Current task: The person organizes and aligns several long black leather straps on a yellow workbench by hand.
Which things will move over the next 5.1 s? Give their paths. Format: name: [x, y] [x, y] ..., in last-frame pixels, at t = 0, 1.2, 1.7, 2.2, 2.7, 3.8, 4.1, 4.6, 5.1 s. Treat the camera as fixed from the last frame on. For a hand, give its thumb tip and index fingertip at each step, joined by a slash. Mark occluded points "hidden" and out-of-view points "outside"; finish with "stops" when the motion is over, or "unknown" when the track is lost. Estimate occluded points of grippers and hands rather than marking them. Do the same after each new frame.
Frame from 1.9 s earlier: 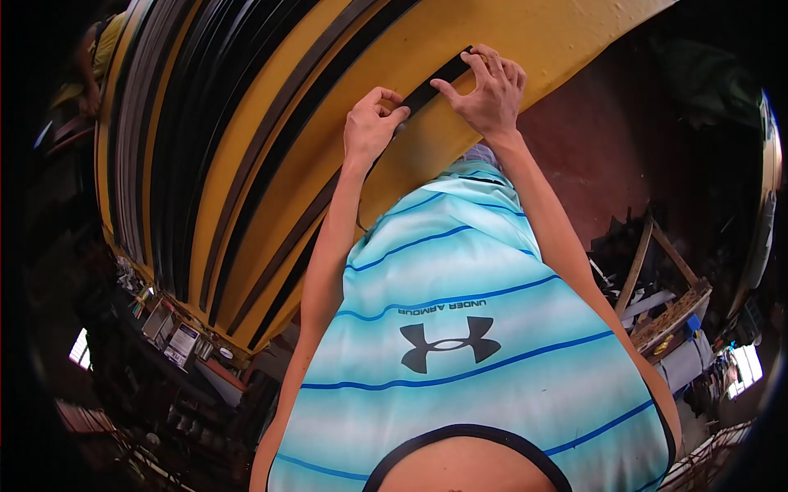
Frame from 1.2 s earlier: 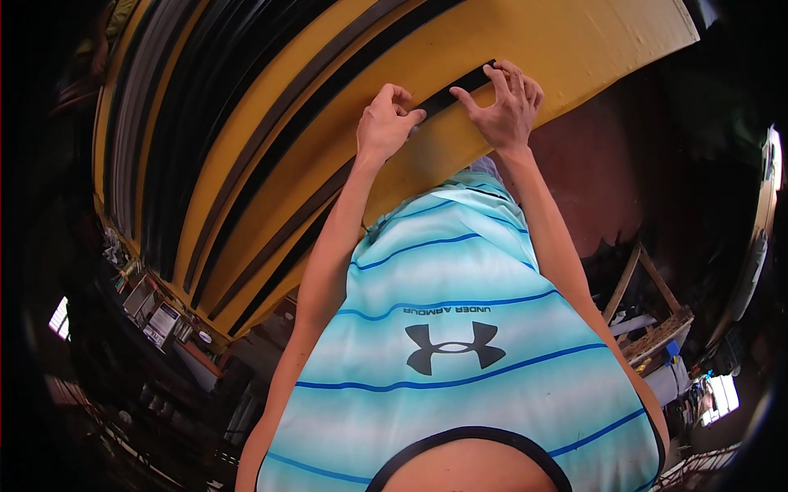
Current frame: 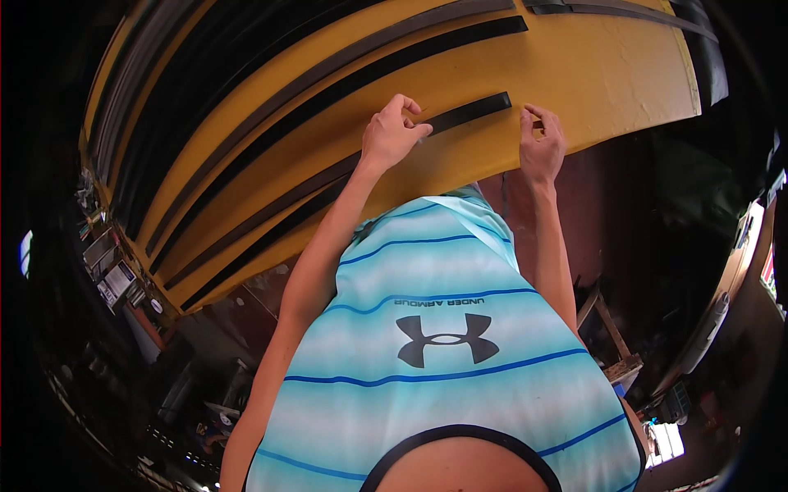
black leather strap: [437, 124] [427, 122] [428, 138] [429, 130] [443, 124] [399, 141] [416, 133] [441, 135] [433, 142]
brown leather strap: [305, 188] [305, 188] [300, 195] [304, 190] [308, 194] [277, 224] [262, 270] stops
left hand: [428, 130]/[413, 114] [419, 130]/[405, 113] [429, 143]/[413, 126] [422, 137]/[409, 121] [435, 128]/[426, 115] [388, 144]/[376, 155] [410, 134]/[398, 144] [433, 143]/[418, 150] [426, 148]/[411, 153]
right hand: [525, 110]/[532, 103] [519, 113]/[534, 88] [479, 130]/[466, 112] [501, 116]/[489, 101] [526, 111]/[512, 94] [459, 127]/[462, 103] [470, 116]/[494, 93] [492, 121]/[529, 104] unknown

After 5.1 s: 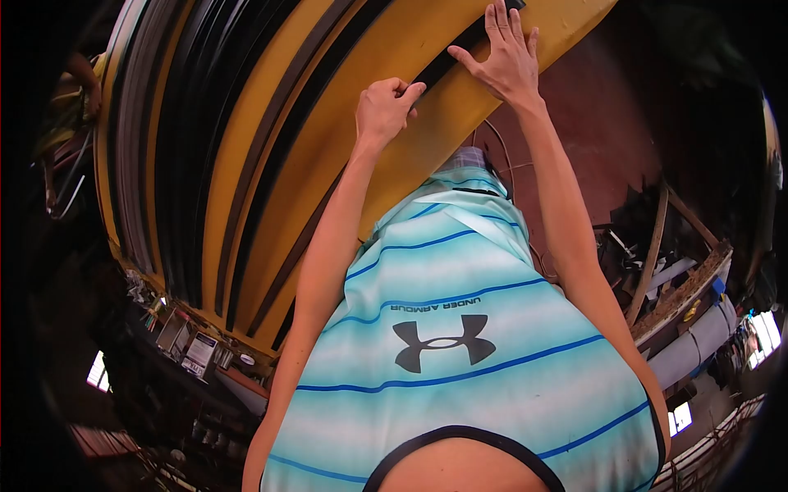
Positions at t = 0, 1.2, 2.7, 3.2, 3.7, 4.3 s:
black leather strap: [427, 77] [419, 80] [413, 84] [419, 83] [397, 92] [415, 78]
left hand: [423, 86]/[412, 98] [412, 89]/[403, 106] [407, 94]/[399, 109] [411, 90]/[402, 107] stops

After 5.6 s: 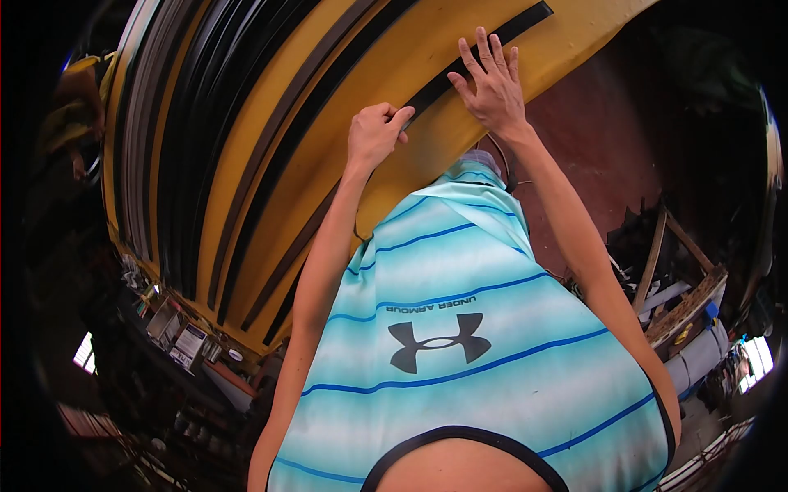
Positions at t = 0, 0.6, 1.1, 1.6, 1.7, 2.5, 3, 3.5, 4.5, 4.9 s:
black leather strap: [416, 105] [417, 105] [417, 105] [416, 105] [415, 105] [413, 106] [405, 111] [415, 101] [400, 113] [385, 127]
left hand: [412, 111]/[402, 126] [411, 113]/[402, 129] [408, 114]/[401, 130] [406, 114]/[400, 131] [407, 114]/[399, 130] [406, 112]/[399, 129] [401, 113]/[396, 127] [405, 110]/[400, 125] [392, 125]/[382, 140] [376, 135]/[372, 148]

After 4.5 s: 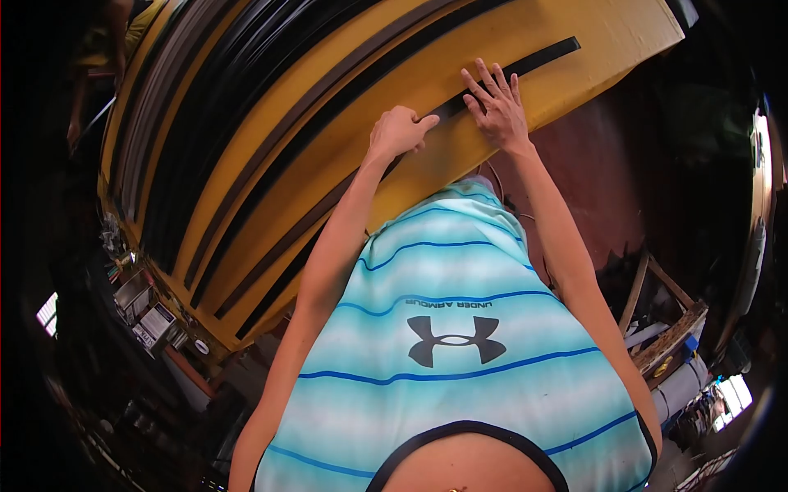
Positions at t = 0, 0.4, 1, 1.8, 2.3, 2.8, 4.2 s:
black leather strap: [442, 112] [426, 122] [429, 126] [425, 130] stops
left hand: [433, 121]/[419, 135] [418, 126]/[408, 140] [422, 132]/[409, 146] stops

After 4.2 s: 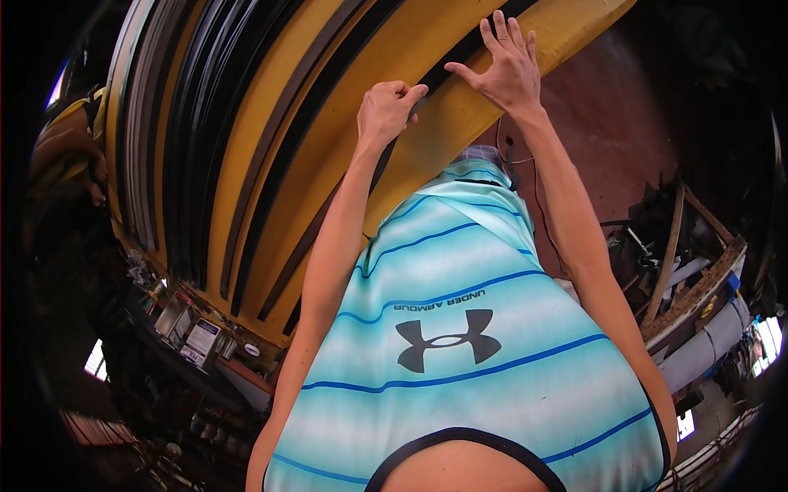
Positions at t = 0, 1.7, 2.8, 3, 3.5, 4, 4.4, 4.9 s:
brown leather strap: [307, 240] [307, 240] [307, 240] [307, 240] [307, 240] [307, 240] [307, 240] [326, 209]

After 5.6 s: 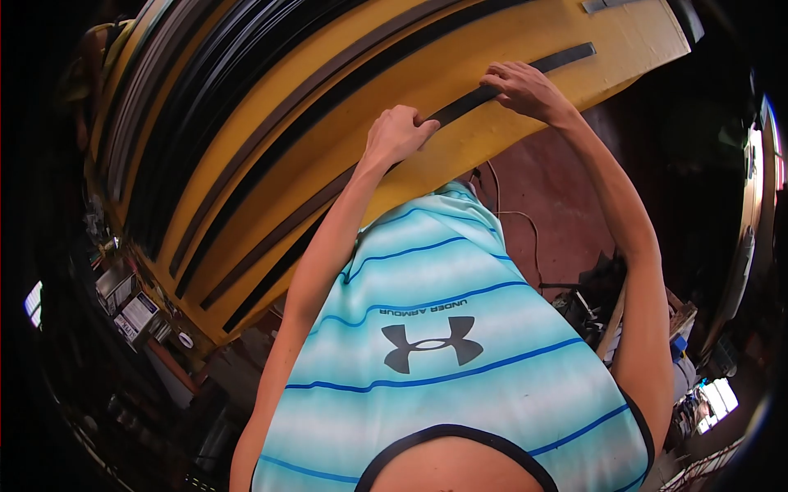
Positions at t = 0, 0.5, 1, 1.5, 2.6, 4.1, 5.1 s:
black leather strap: [442, 117] [428, 126] [416, 135] [417, 136] [415, 137] stops
brown leather strap: [311, 205] [299, 218] [288, 232] stops
left hand: [436, 124]/[419, 135] [427, 140]/[417, 140] [410, 141]/[400, 146] [410, 143]/[396, 156] [407, 144]/[391, 158] stops
right hand: [499, 97]/[483, 80] [496, 98]/[481, 83] [506, 97]/[492, 80] [453, 118]/[460, 111] [438, 119]/[459, 113] [438, 120]/[456, 113] [464, 117]/[469, 84]

